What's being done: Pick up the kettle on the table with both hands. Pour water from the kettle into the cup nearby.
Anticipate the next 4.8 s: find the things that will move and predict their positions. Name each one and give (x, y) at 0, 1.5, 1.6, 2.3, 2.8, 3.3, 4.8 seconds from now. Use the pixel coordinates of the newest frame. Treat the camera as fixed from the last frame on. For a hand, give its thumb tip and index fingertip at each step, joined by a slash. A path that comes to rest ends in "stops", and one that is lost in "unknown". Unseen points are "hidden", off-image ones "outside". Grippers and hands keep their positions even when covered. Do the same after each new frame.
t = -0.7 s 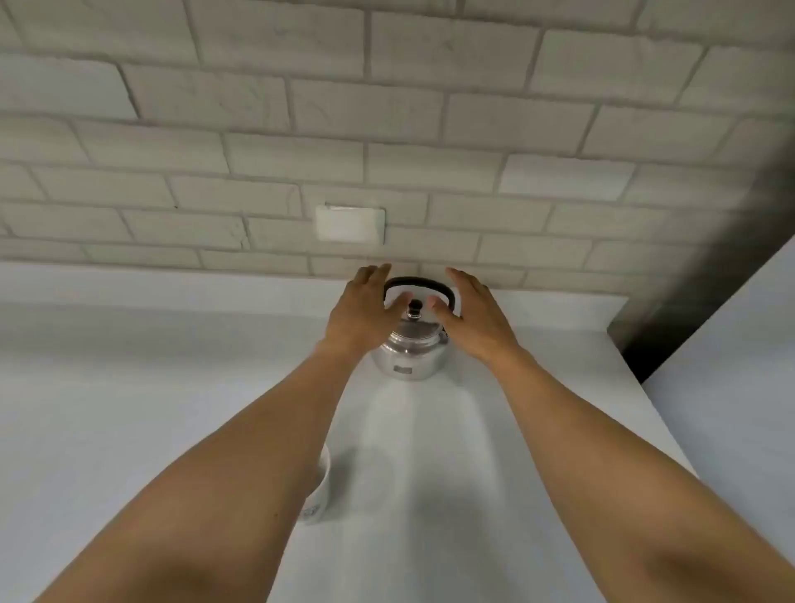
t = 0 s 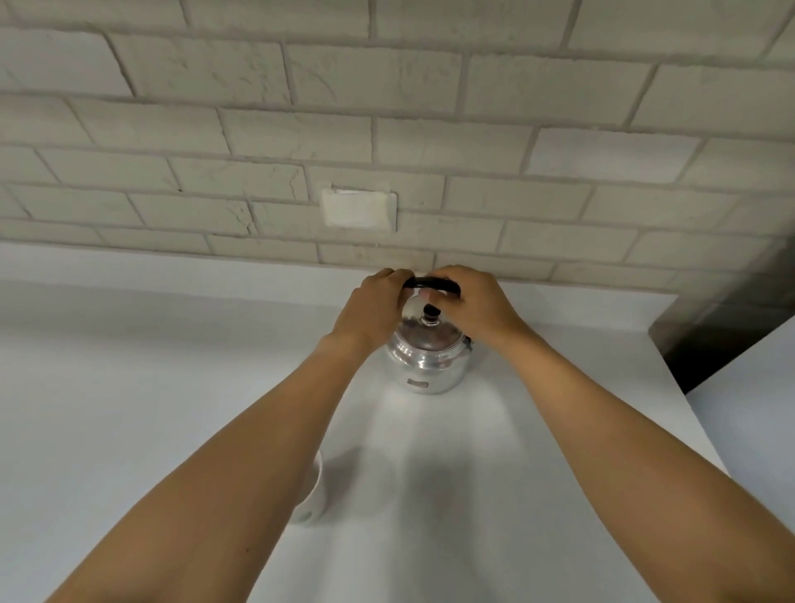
silver kettle with black handle: (429, 348) (406, 511) (403, 510) (420, 507) (417, 501) (418, 494) (403, 495)
left hand: (403, 288)/(408, 285) (410, 509)/(363, 426) (406, 506)/(359, 425) (404, 500)/(375, 428) (397, 500)/(376, 431) (391, 492)/(379, 428) (363, 500)/(347, 449)
right hand: (424, 293)/(422, 285) (295, 436)/(287, 401) (287, 434)/(276, 399) (265, 426)/(260, 400) (257, 423)/(258, 399) (267, 410)/(273, 389) (255, 408)/(252, 397)

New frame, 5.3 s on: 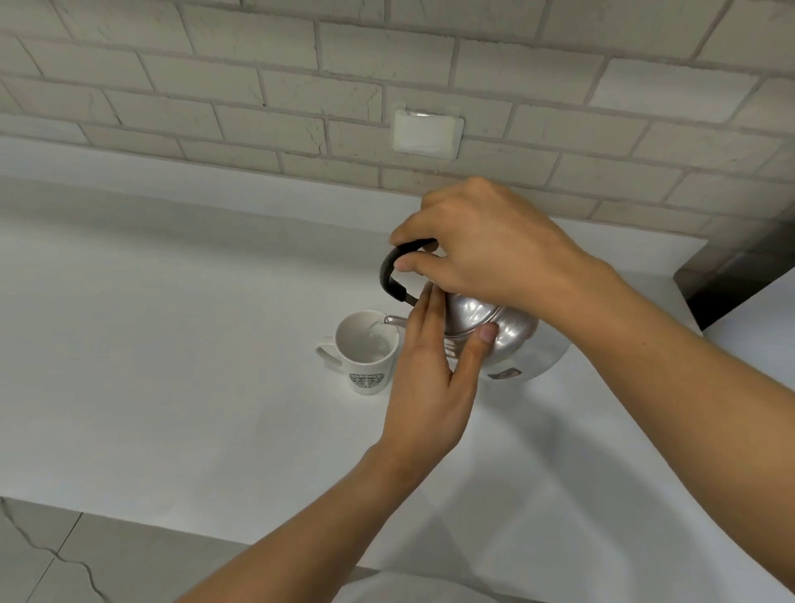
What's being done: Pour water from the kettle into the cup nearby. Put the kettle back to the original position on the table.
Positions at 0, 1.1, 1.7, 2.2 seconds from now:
silver kettle with black handle: (492, 321) (487, 295) (474, 252) (477, 252)
left hand: (482, 319)/(455, 274) (457, 228)/(462, 224) (453, 203)/(456, 202) (469, 204)/(453, 184)
right hand: (395, 254)/(385, 233) (527, 251)/(532, 226) (515, 228)/(509, 238) (517, 240)/(519, 225)

